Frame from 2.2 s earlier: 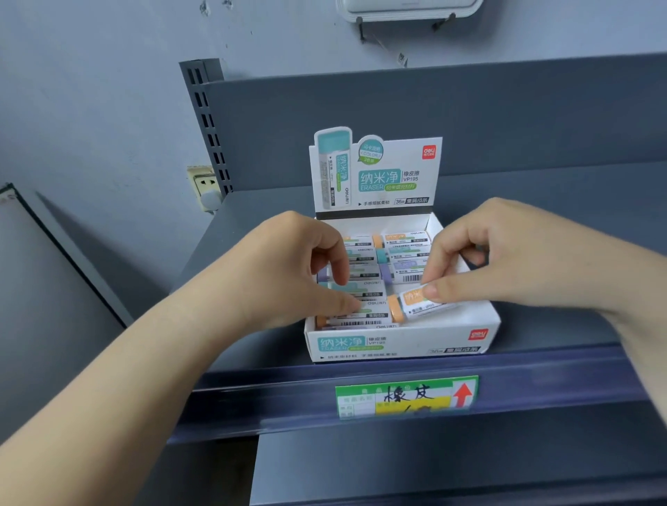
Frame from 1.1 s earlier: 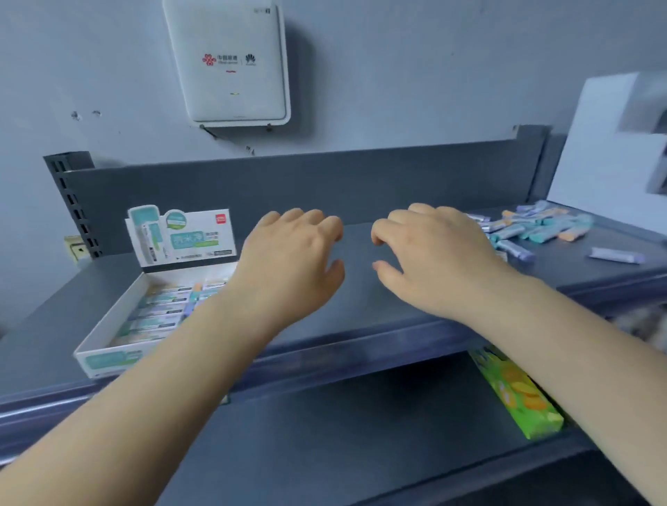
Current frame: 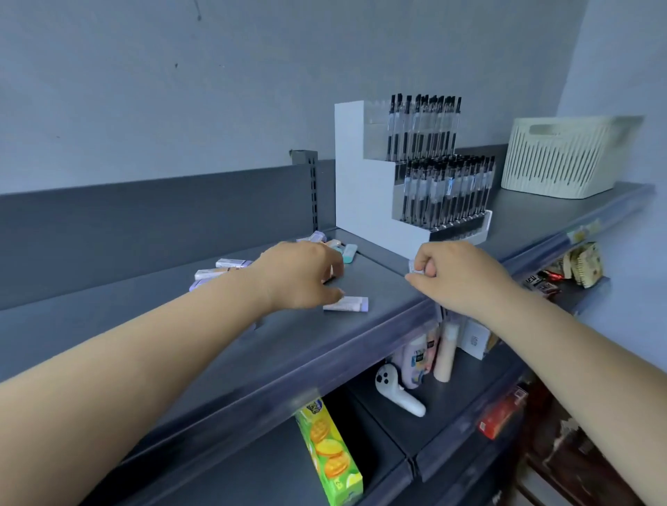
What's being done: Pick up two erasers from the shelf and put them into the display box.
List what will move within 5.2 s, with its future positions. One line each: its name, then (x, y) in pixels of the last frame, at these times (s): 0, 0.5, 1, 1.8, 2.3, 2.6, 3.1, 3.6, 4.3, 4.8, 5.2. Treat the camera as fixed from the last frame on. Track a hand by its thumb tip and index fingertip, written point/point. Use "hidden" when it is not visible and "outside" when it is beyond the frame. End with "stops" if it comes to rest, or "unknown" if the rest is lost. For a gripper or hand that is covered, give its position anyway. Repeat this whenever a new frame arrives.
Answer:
purple-tipped eraser: (415, 267) (395, 264) (388, 249) outside hidden hidden hidden hidden hidden hidden hidden
purple-tipped eraser: (347, 305) (353, 302) (341, 285) outside hidden hidden hidden hidden hidden hidden hidden
left hand: (345, 285)/(341, 272) (371, 302)/(372, 303) (352, 283)/(357, 272) outside unknown
right hand: (405, 271)/(415, 272) (393, 266)/(404, 264) (365, 250)/(368, 254) outside unknown

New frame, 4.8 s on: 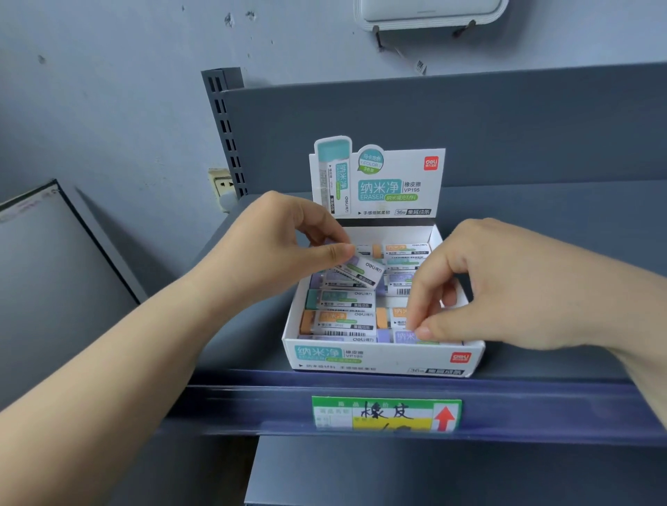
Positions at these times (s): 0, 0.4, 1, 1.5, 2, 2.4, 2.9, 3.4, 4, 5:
purple-tipped eraser: (356, 267) (347, 276) (349, 277) (342, 277) stops
left hand: (355, 248)/(355, 251) (347, 260)/(346, 263) (351, 256)/(357, 262) outside/(652, 206) outside outside outside outside outside unknown
right hand: (400, 335)/(410, 346) (394, 307)/(384, 308) (393, 289)/(381, 287) outside outside outside outside outside outside outside

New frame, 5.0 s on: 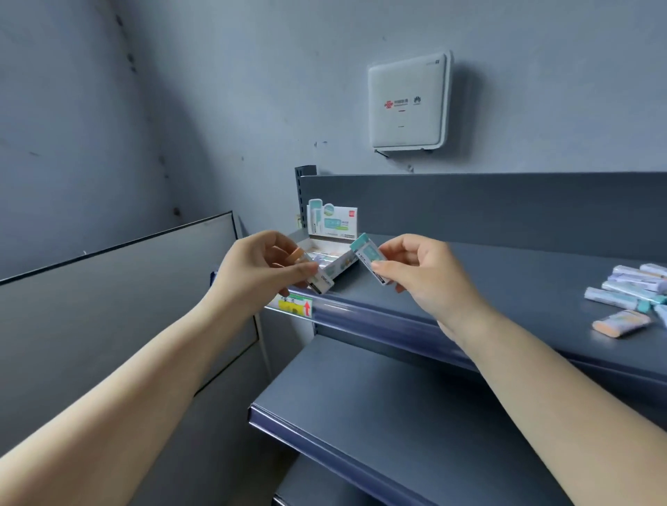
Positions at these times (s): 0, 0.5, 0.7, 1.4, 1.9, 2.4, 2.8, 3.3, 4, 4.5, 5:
teal-tipped eraser: (371, 258) (319, 242) (316, 240) (319, 260) (316, 262) (321, 268) (319, 267) (321, 269) (320, 268) hidden hidden
orange-tipped eraser: (312, 270) (254, 252) (264, 234) (291, 218) (299, 224) (303, 240) (307, 242) (308, 243) (309, 243) (309, 243) hidden
left hand: (320, 265)/(304, 260) (262, 248)/(257, 244) (271, 232)/(263, 231) (307, 218)/(301, 218) (318, 227)/(312, 226) (317, 243)/(317, 241) (316, 243)/(324, 244) (316, 238)/(334, 244) (338, 216)/(350, 214) (494, 258)/(513, 239) outside
right hand: (368, 261)/(370, 257) (318, 245)/(319, 239) (315, 241)/(315, 236) (318, 255)/(318, 255) (317, 260)/(316, 259) (322, 264)/(318, 266) (320, 258)/(313, 263) (317, 260)/(313, 264) (354, 222)/(361, 221) (532, 268)/(548, 264) outside

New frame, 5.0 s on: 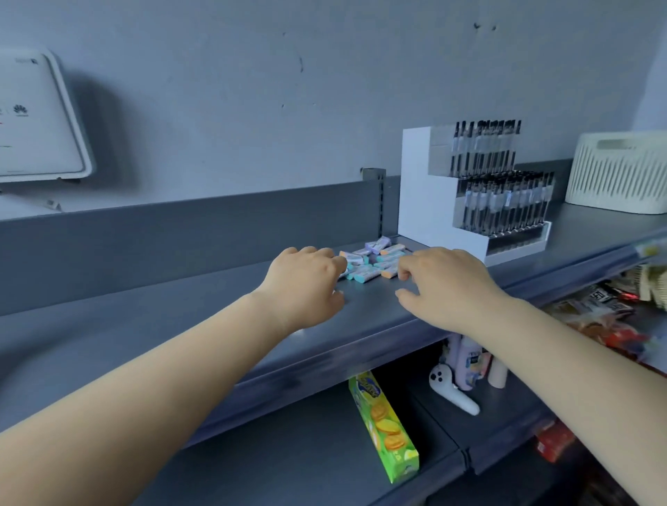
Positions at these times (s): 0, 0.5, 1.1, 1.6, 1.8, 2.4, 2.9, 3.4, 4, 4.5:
purple-tipped eraser: (379, 245) (379, 245) (379, 247) (379, 241) (369, 234) (352, 239) (205, 324) outside outside outside
orange-tipped eraser: (393, 249) (393, 249) (391, 251) (385, 254) (397, 250) (387, 240) (281, 296) (44, 425) outside outside
left hand: (346, 282)/(341, 265) (373, 244)/(370, 235) (380, 239)/(375, 241) (380, 241)/(376, 239) (376, 227)/(373, 224) (353, 237)/(352, 224) (206, 317)/(195, 300) outside outside outside
right hand: (393, 277)/(397, 269) (420, 253)/(421, 251) (405, 239)/(396, 242) (397, 250)/(399, 255) (412, 246)/(417, 245) (389, 251)/(385, 240) (280, 303)/(293, 290) outside/(27, 434) outside outside

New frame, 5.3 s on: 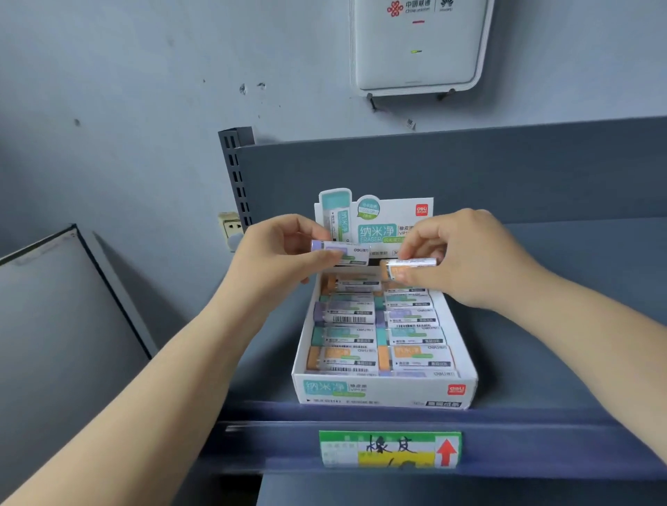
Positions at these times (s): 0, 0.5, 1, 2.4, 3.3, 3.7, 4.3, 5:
purple-tipped eraser: (340, 252) (333, 256) (336, 262) (350, 312) stops
orange-tipped eraser: (409, 268) (406, 278) (402, 283) (395, 284) stops
left hand: (343, 247)/(329, 248) (335, 253)/(322, 251) (337, 256)/(324, 256) (355, 296)/(355, 294) outside/(645, 212) outside outside outside
right hand: (387, 274)/(399, 266) (385, 279)/(386, 267) (391, 277)/(394, 273) (404, 304)/(414, 310) outside outside outside outside

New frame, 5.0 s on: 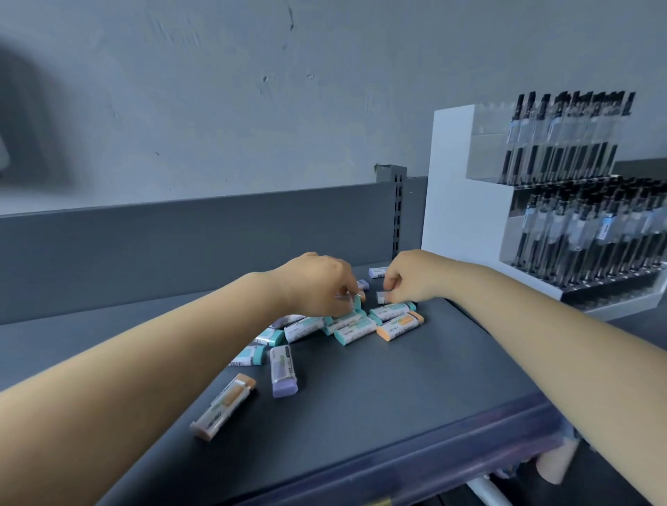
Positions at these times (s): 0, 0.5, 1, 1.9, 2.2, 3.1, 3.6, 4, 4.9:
teal-tipped eraser: (351, 302) (359, 276) (159, 368) hidden hidden outside outside outside outside
teal-tipped eraser: (386, 297) (394, 279) (268, 341) outside outside outside outside outside hidden
left hand: (352, 300)/(349, 298) (354, 281)/(353, 263) (159, 334)/(134, 324) unknown
right hand: (387, 297)/(385, 295) (379, 273)/(373, 268) (263, 327)/(269, 310) outside outside outside outside outside outside

